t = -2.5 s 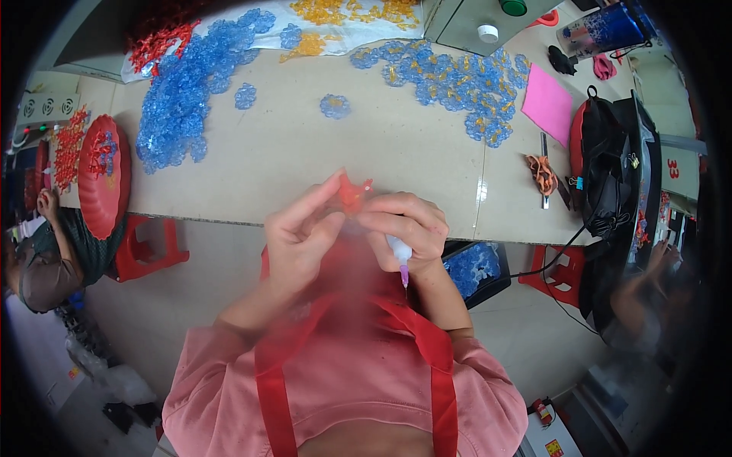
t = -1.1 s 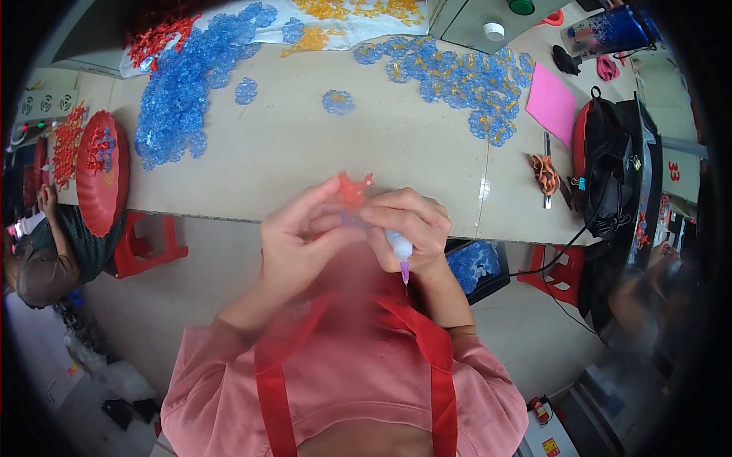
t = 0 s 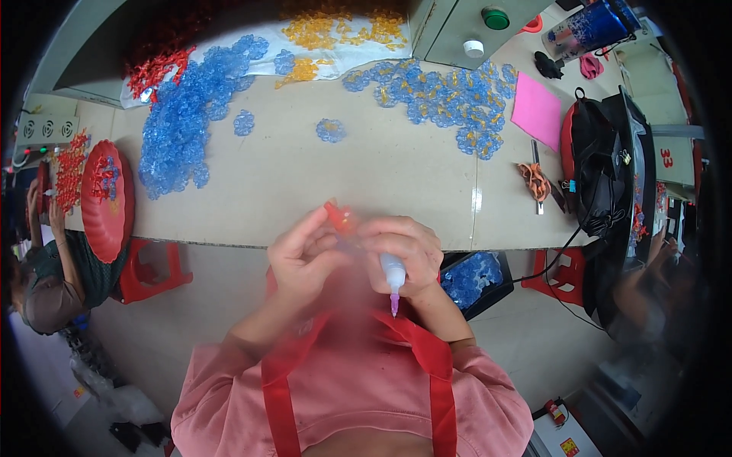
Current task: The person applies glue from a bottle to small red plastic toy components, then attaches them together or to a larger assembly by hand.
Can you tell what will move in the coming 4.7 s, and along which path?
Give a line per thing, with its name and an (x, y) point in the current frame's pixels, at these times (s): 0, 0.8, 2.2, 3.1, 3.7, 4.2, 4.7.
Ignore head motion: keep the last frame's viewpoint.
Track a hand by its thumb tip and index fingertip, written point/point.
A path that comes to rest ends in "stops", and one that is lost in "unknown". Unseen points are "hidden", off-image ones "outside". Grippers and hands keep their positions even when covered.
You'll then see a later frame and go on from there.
red plastic toy figure with blue base: (342, 222) (349, 220) (395, 198) (381, 204) (387, 202) (385, 201) (380, 210)
small glue bottle with purple nozzle: (393, 273) (398, 260) (439, 215) (428, 232) (433, 222) (430, 219) (428, 232)
left hand: (347, 253)/(322, 198) (355, 250)/(330, 195) (369, 227)/(358, 177) (352, 214)/(354, 190) (356, 210)/(356, 194) (353, 214)/(350, 195) (350, 219)/(349, 202)
right hand: (364, 240)/(369, 239) (366, 235)/(376, 229) (395, 213)/(411, 185) (379, 222)/(382, 193) (381, 218)/(386, 191) (382, 218)/(382, 189) (377, 222)/(377, 197)

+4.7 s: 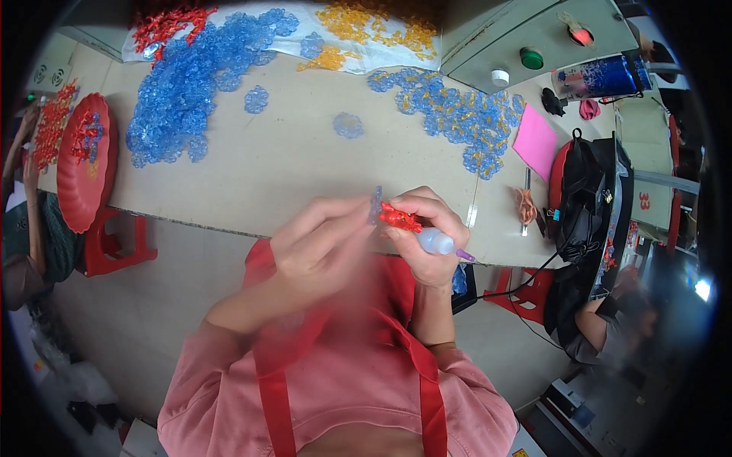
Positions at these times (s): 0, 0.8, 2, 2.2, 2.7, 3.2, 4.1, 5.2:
red plastic toy figure with blue base: (395, 216) (396, 209) (382, 209) (382, 211) (384, 220) (386, 217) (351, 173) (78, 165)
small glue bottle with purple nozzle: (437, 242) (437, 230) (426, 228) (429, 229) (431, 235) (428, 235) (395, 196) (422, 206)
left hand: (362, 221)/(370, 204) (367, 222)/(369, 202) (346, 223)/(353, 202) (344, 224)/(350, 205) (354, 232)/(360, 221) (354, 230)/(359, 218) (346, 191)/(343, 155) (77, 167)/(69, 164)
right hand: (386, 226)/(393, 202) (388, 225)/(396, 198) (379, 224)/(383, 198) (381, 226)/(386, 200) (384, 234)/(385, 209) (383, 231)/(384, 209) (372, 193)/(365, 159) (395, 205)/(394, 174)

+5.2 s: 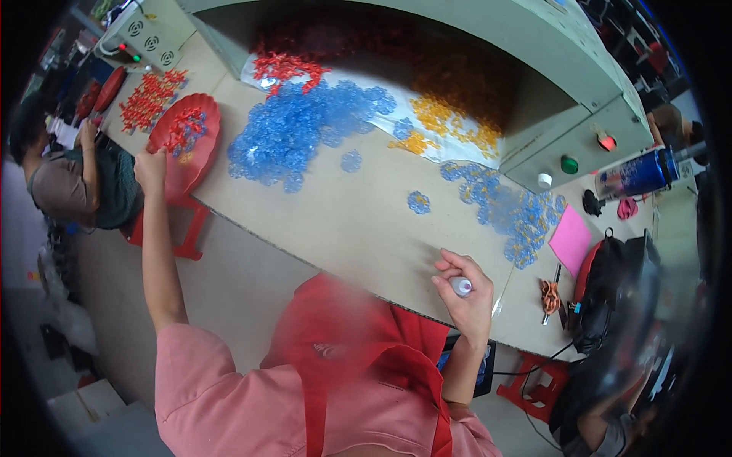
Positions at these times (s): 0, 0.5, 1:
small glue bottle with purple nozzle: (460, 286) (460, 302) (467, 301)
left hand: (162, 148)/(155, 142) (398, 69)/(398, 58) (450, 176)/(457, 160)
right hand: (438, 280)/(443, 254) (445, 297)/(454, 270) (454, 295)/(466, 270)

